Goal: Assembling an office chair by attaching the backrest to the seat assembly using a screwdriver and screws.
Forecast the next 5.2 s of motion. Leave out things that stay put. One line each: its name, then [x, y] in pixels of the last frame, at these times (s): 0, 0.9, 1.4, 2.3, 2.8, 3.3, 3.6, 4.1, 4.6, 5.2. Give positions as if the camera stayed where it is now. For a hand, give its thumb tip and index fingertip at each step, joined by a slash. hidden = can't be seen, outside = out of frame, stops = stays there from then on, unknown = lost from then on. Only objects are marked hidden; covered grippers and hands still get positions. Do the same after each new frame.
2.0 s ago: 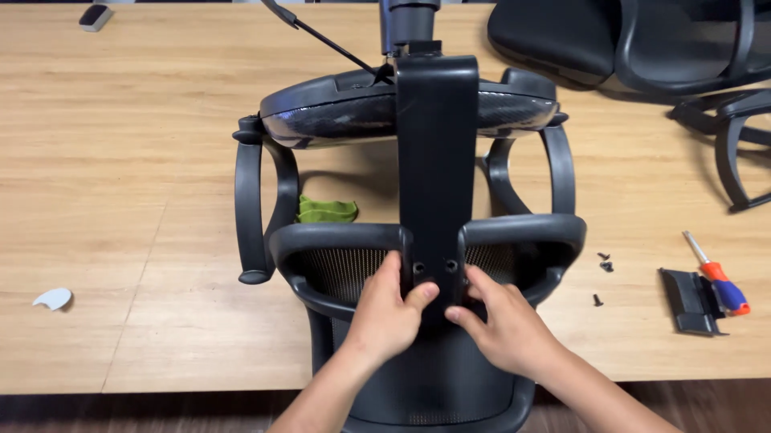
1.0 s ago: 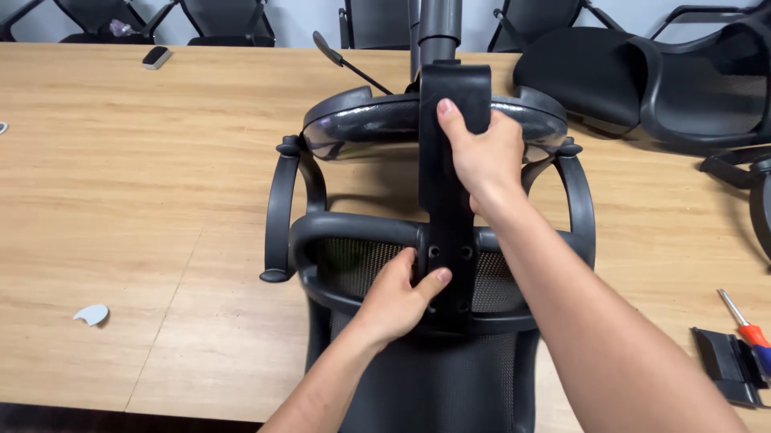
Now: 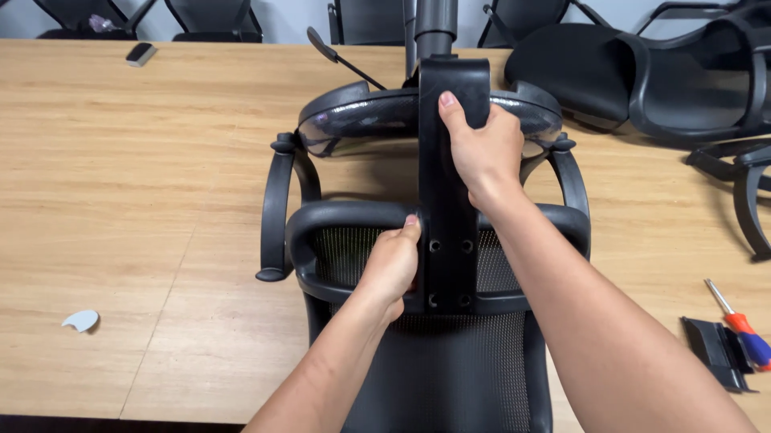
black mesh chair backrest: [428, 325] [435, 323] [433, 322] [433, 320] [432, 307] [428, 305] [428, 307] [434, 313] [438, 321] [442, 320]
left hand: [412, 217]/[438, 245] [410, 211]/[443, 232] [412, 212]/[444, 236] [452, 235]/[454, 239] [452, 258]/[445, 238] [448, 252]/[440, 236] [447, 250]/[434, 240] [448, 272]/[429, 252] [442, 276]/[428, 257] [457, 270]/[443, 256]
right hand: [444, 99]/[451, 118] [441, 97]/[446, 118] [440, 97]/[447, 119] [437, 95]/[445, 118] [440, 95]/[448, 117] [447, 274]/[449, 249] [445, 270]/[454, 256] [443, 287]/[448, 256] [443, 293]/[452, 264] [450, 289]/[461, 265]

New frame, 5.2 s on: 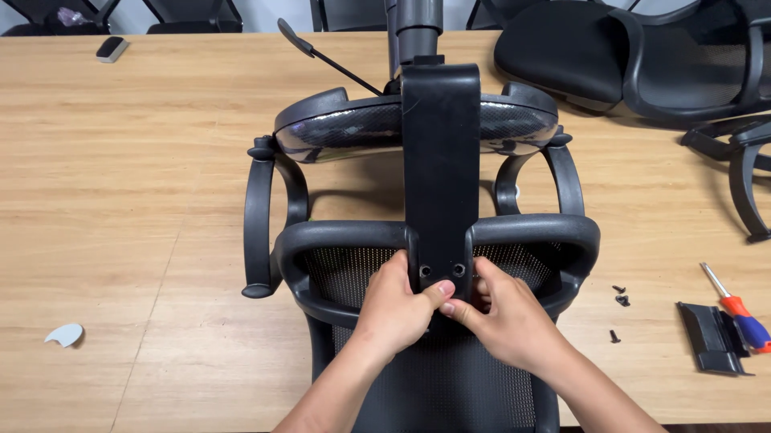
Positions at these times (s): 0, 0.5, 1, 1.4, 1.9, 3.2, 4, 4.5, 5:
small black screw: [614, 337] [614, 337] [614, 337] [587, 320] [473, 260] [409, 265] hidden hidden hidden
right hand: [441, 304]/[452, 276] [472, 301]/[477, 254] [609, 330]/[612, 313] [599, 326]/[596, 322] [490, 294]/[489, 279] [458, 281]/[460, 265] [452, 292]/[459, 265] [440, 284]/[482, 275] [443, 276]/[473, 273]

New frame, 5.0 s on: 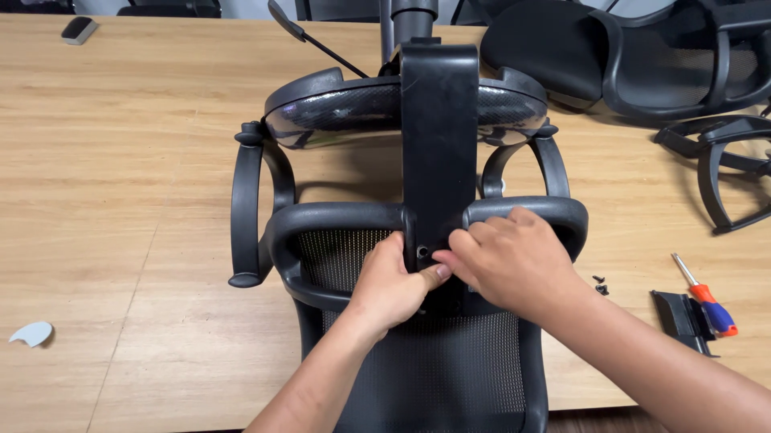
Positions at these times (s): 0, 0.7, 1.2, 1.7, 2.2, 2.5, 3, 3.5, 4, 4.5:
right hand: [442, 260]/[472, 257] [443, 262]/[470, 248] [439, 267]/[465, 249] [467, 278]/[461, 259] [458, 262]/[488, 259] [454, 264]/[468, 254] [449, 264]/[470, 252] [440, 264]/[469, 252] [450, 272]/[480, 257] [443, 270]/[479, 264]

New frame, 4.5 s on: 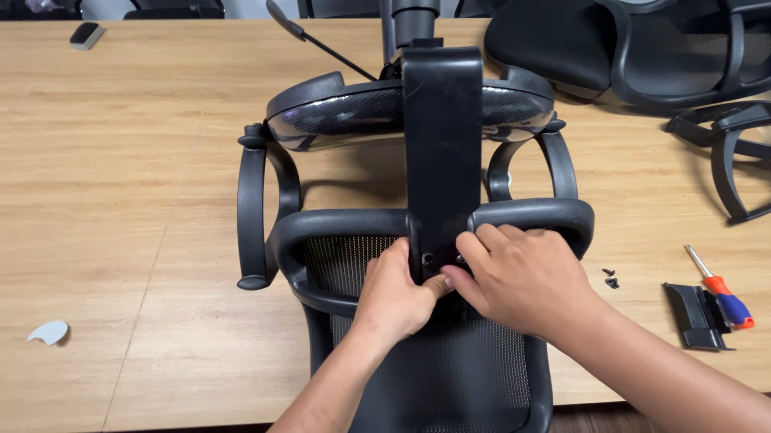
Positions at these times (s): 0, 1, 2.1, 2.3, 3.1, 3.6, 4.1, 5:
left hand: [455, 279]/[430, 258] [455, 279]/[428, 259] [455, 277]/[430, 255] [454, 278]/[429, 256] [454, 272]/[432, 255] [451, 265]/[429, 247] [434, 270]/[425, 243] [447, 280]/[426, 256]
right hand: [446, 270]/[482, 265] [449, 263]/[479, 270] [453, 258]/[477, 266] [457, 257]/[485, 268] [465, 262]/[489, 272] [439, 309]/[449, 279] [441, 303]/[459, 278] [444, 298]/[440, 254]

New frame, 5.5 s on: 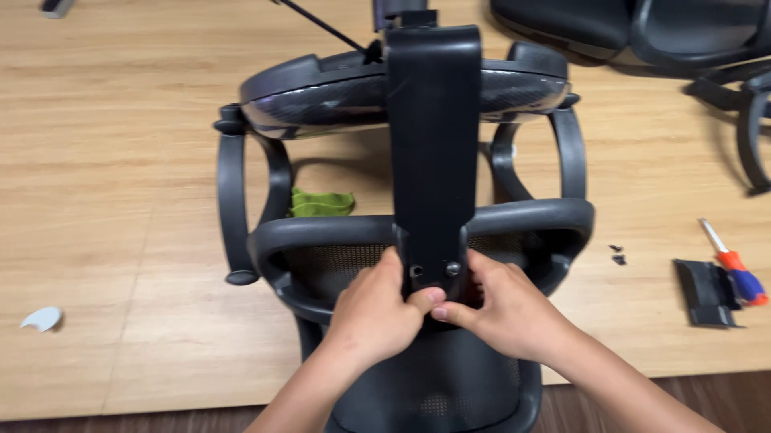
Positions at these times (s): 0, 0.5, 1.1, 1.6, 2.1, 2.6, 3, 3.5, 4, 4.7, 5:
black mesh chair backrest: [420, 327] [429, 325] [431, 317] [425, 327] [400, 346] [381, 342] [385, 341] [396, 339] [399, 340] [396, 345] [394, 346]
small black screw: [622, 261] [618, 259] [616, 257] [558, 264] [412, 281] [405, 272] hidden hidden hidden hidden [406, 268]
left hand: [441, 294]/[409, 267] [451, 285]/[418, 263] [442, 285]/[413, 261] [445, 292]/[411, 266] [435, 302]/[405, 269] [432, 301]/[403, 267] [432, 300]/[413, 262] [420, 299]/[412, 264] stops
right hand: [430, 308]/[434, 257] [544, 249]/[547, 240] [613, 264]/[624, 255] [659, 251]/[659, 244] [427, 303]/[425, 283] [427, 295]/[401, 266] [423, 302]/[399, 277] [388, 291]/[424, 284] [406, 298]/[430, 275] [396, 298]/[431, 277] [398, 294]/[435, 275]

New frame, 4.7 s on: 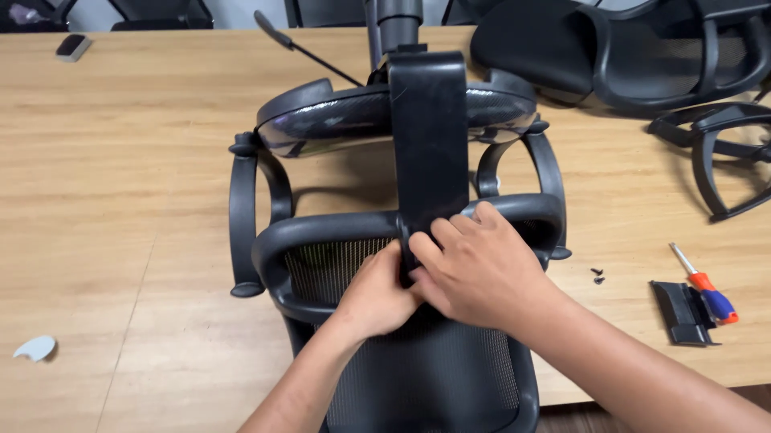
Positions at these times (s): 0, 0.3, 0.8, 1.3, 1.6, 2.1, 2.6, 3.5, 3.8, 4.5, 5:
black mesh chair backrest: [410, 322] [408, 324] [410, 325] [408, 322] [409, 323] [411, 321] [416, 316] [430, 291] [425, 297] [415, 314] [413, 315]
small black screw: [599, 280] [599, 280] [599, 280] [599, 280] [599, 280] [599, 280] [601, 281] [606, 283] [602, 263] [464, 299] [461, 295]
left hand: [431, 282]/[423, 253] [433, 283]/[420, 259] [438, 286]/[421, 263] [437, 282]/[421, 258] [437, 283]/[421, 258] [443, 282]/[425, 255] [440, 272]/[428, 247] [446, 257]/[436, 234] [448, 258]/[435, 235] [446, 269]/[427, 246] [447, 270]/[428, 247]
right hand: [412, 274]/[441, 256] [414, 271]/[444, 256] [408, 268]/[446, 261] [409, 270]/[437, 255] [412, 273]/[441, 259] [456, 264]/[469, 256] [522, 226]/[545, 238] [611, 276]/[615, 282] [618, 252]/[618, 250] [470, 306]/[469, 288] [464, 310]/[461, 289]

